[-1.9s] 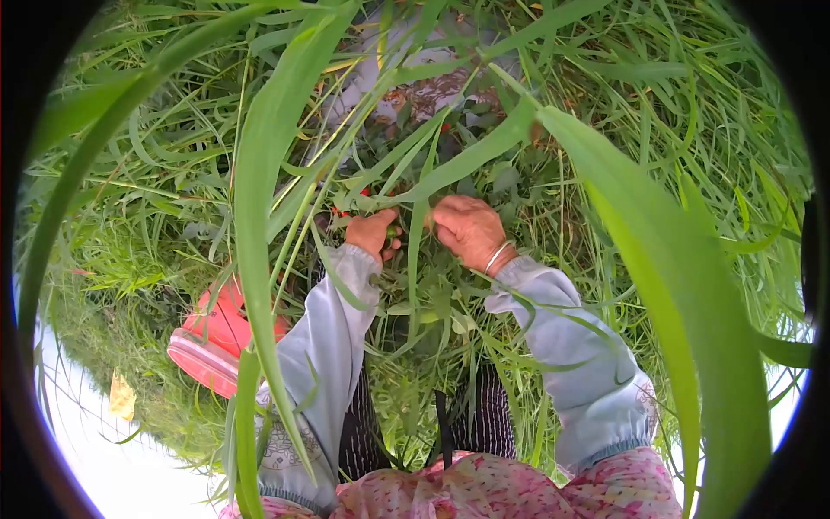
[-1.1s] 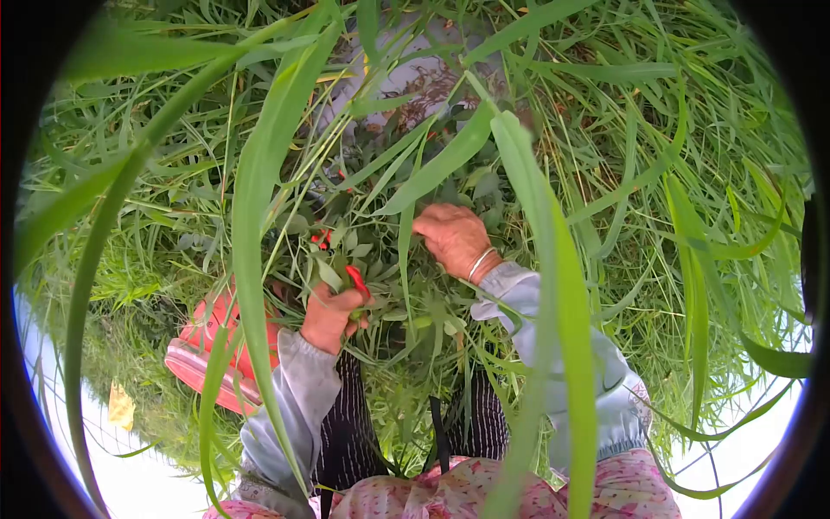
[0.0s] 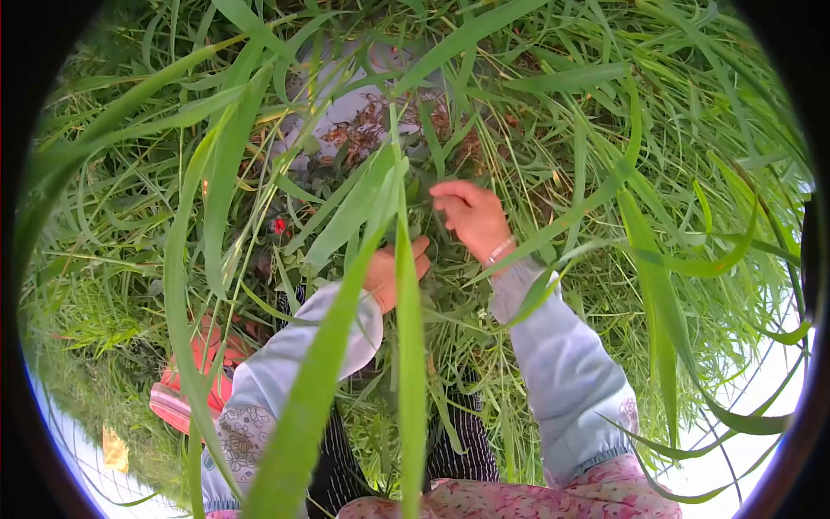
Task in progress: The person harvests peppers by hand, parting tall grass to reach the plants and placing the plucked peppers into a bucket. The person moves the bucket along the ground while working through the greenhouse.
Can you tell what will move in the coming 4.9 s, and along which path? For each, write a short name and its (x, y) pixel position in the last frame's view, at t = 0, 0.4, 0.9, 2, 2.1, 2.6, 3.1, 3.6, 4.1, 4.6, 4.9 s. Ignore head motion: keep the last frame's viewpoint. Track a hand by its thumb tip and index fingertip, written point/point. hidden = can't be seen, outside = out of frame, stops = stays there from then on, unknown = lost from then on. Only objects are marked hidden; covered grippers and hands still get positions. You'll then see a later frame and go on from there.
handful of red and green peppers: hidden hidden (428, 180) (374, 156) (371, 183) (388, 234) (437, 181) hidden hidden hidden hidden
left hand: (410, 273)/(419, 259) (406, 278)/(420, 260) (411, 277)/(421, 261) (415, 269)/(420, 253) (415, 267)/(417, 251) (409, 276)/(413, 261) (405, 276)/(408, 262) (400, 284)/(404, 270) (384, 276)/(397, 265) (383, 267)/(401, 260) (385, 276)/(404, 265)
right hand: (442, 203)/(433, 197) (399, 191)/(414, 182) (408, 195)/(417, 185) (375, 170)/(381, 163) (364, 196)/(371, 184) (378, 246)/(382, 227) (429, 193)/(427, 185) (425, 150)/(429, 141) (419, 162)/(427, 153) (424, 162)/(433, 155) (423, 163)/(433, 157)

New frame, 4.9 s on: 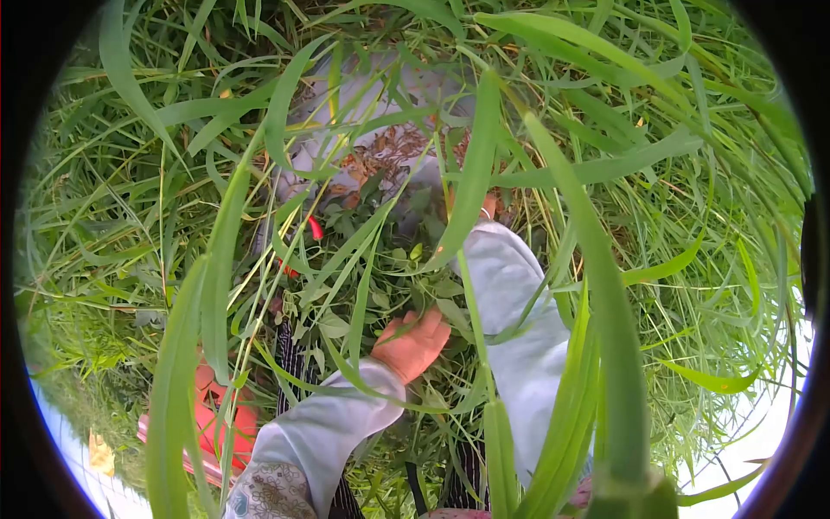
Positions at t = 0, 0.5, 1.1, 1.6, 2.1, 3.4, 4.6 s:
pink plastic bucket: (207, 422) (207, 422) (207, 422) (207, 422) (207, 422) (188, 456) (218, 418)
handful of red and green peppers: hidden hidden (407, 327) (463, 342) (578, 364) (192, 511) hidden
handful of red and green peppers: hidden hidden (555, 249) (535, 299) (537, 336) (175, 500) hidden
left hand: (405, 328)/(428, 317) (396, 316)/(411, 305) (398, 332)/(412, 302) (387, 254)/(409, 230) (579, 356)/(583, 327) (175, 502)/(172, 488) (245, 448)/(258, 438)
right hand: (448, 198)/(458, 191) (470, 203)/(474, 191) (567, 244)/(560, 234) (538, 296)/(526, 276) (558, 352)/(539, 319) (162, 494)/(160, 485) (606, 245)/(616, 150)

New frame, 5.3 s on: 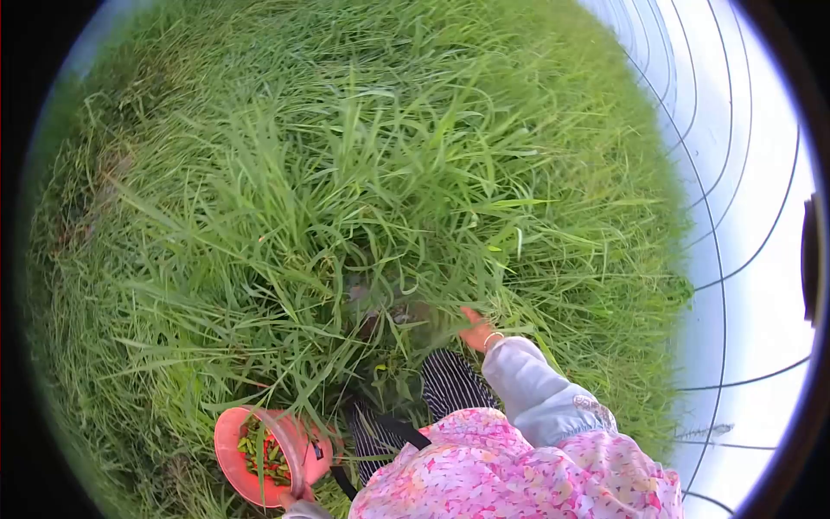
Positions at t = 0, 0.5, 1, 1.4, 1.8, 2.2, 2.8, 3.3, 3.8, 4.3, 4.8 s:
pink plastic bucket: (270, 454) (265, 411) (329, 357) (421, 302) (438, 299) (455, 270) (533, 195) (536, 295) (530, 332) (521, 328) (518, 334)
left hand: (286, 484)/(290, 476) (267, 459)/(268, 453) (326, 403)/(314, 402) (431, 312)/(409, 302) (458, 273)/(439, 262) (479, 242)/(464, 235) (551, 167)/(545, 158) (547, 212)/(549, 208) (444, 149)/(438, 146) (425, 179)/(415, 178) (560, 242)/(564, 244)
right hand: (459, 332)/(463, 308) (487, 317)/(491, 308) (495, 302)/(468, 296) (501, 299)/(488, 294) (509, 308)/(502, 298) (539, 269)/(531, 265) (591, 218)/(591, 210) (565, 308)/(566, 306) (549, 338)/(544, 344) (538, 338)/(535, 340) (542, 335)/(545, 335)

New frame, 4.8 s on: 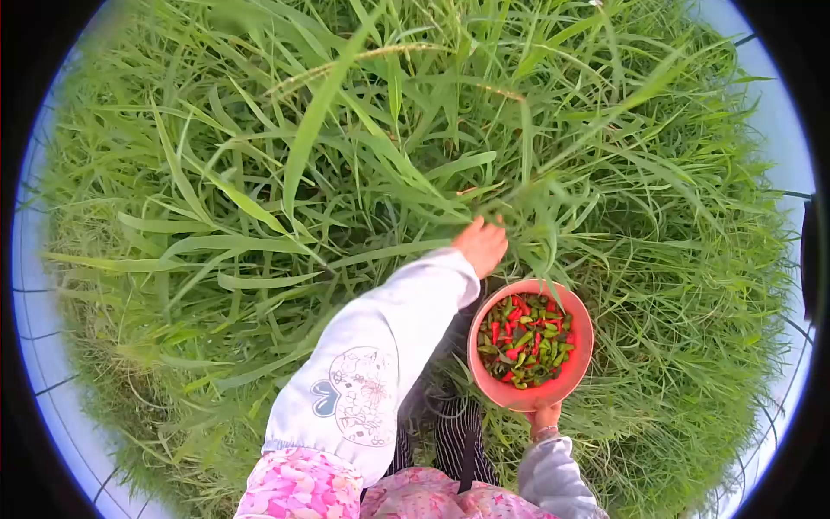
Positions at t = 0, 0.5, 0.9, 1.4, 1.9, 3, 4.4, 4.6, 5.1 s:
pink plastic bucket: (529, 345) (532, 343) (512, 347) (482, 305) (340, 170) (412, 165) (396, 182) stops
left hand: (480, 254)/(494, 237) (259, 342)/(250, 336) (282, 416)/(276, 405) (271, 426)/(257, 409) (279, 423)/(267, 414) (274, 440)/(268, 440) (301, 448)/(297, 427) (304, 453)/(298, 432) (290, 449)/(283, 429)
right hand: (538, 397)/(548, 383) (542, 393)/(550, 383) (547, 403)/(553, 384) (565, 392)/(567, 358) (473, 165)/(465, 135) (425, 208)/(431, 209) (383, 232)/(386, 243) (384, 232)/(389, 246) (386, 238)/(386, 245)

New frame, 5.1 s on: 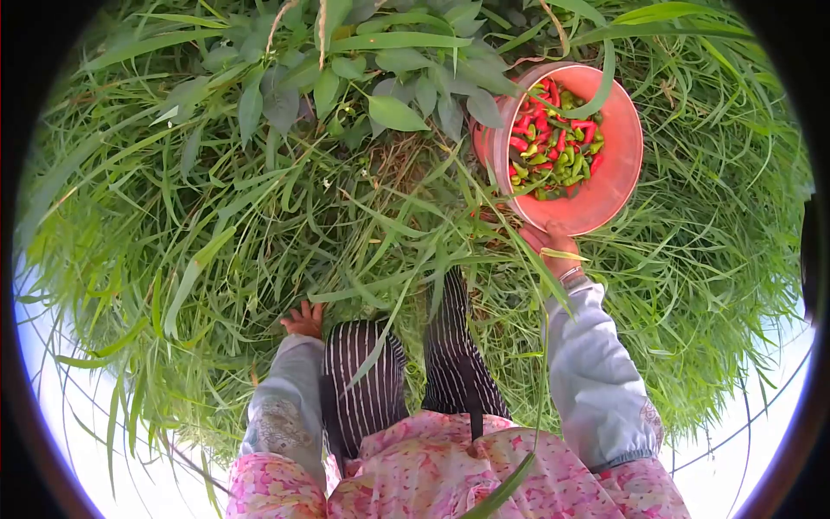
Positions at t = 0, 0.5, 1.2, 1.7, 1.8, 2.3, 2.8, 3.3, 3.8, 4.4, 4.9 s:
pink plastic bucket: (562, 148) (564, 149) (563, 150) (542, 159) stops
left hand: (318, 325)/(315, 301) (309, 340)/(303, 325) (366, 238)/(360, 236) (402, 89)/(438, 64) (406, 53)/(440, 19) (419, 101)/(438, 89) (413, 160)/(413, 156) (402, 172)/(404, 165) (381, 192)/(390, 175) (391, 134)/(390, 130) (396, 149)/(397, 143)
right hand: (552, 220)/(541, 217) (550, 222)/(541, 217) (554, 221)/(543, 217) (371, 236)/(370, 197) (416, 189)/(439, 158) (500, 275)/(511, 273) (470, 277)/(475, 266) (372, 239)/(366, 236) (394, 206)/(391, 201) (383, 192)/(379, 185) (387, 185)/(383, 180)

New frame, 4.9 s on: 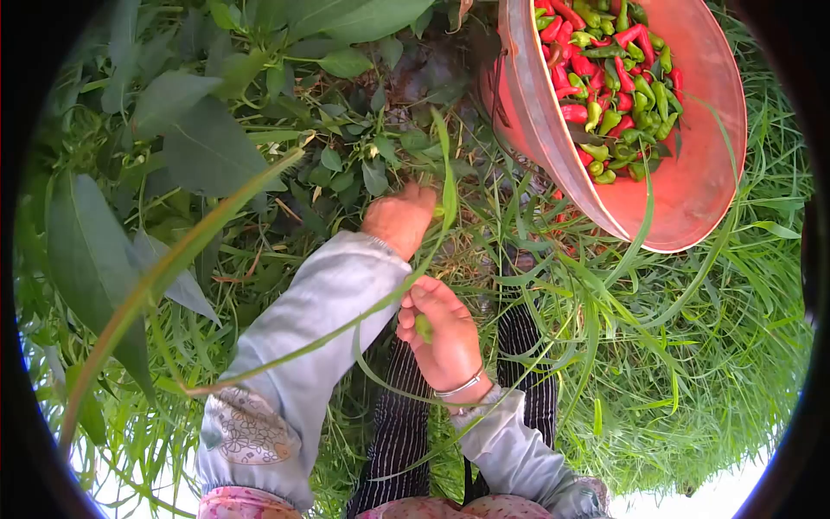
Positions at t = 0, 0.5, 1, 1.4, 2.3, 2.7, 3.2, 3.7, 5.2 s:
handful of small green peppers: (424, 328) (422, 314) (415, 288) (422, 301) (424, 307) (424, 311) (398, 321) hidden (461, 398)
left hand: (416, 212)/(415, 201) (399, 274)/(400, 242) (385, 288)/(402, 258) (357, 198)/(348, 169) (376, 226)/(367, 205) (319, 252)/(319, 244) (296, 250)/(305, 246) (270, 203)/(286, 230) (286, 135)/(313, 139)
right hand: (420, 291)/(411, 283) (426, 276)/(423, 257) (421, 272)/(417, 256) (434, 274)/(422, 276) (431, 280)/(420, 275) (427, 286)/(417, 280) (387, 308)/(375, 295) (341, 243)/(345, 217) (463, 363)/(434, 348)

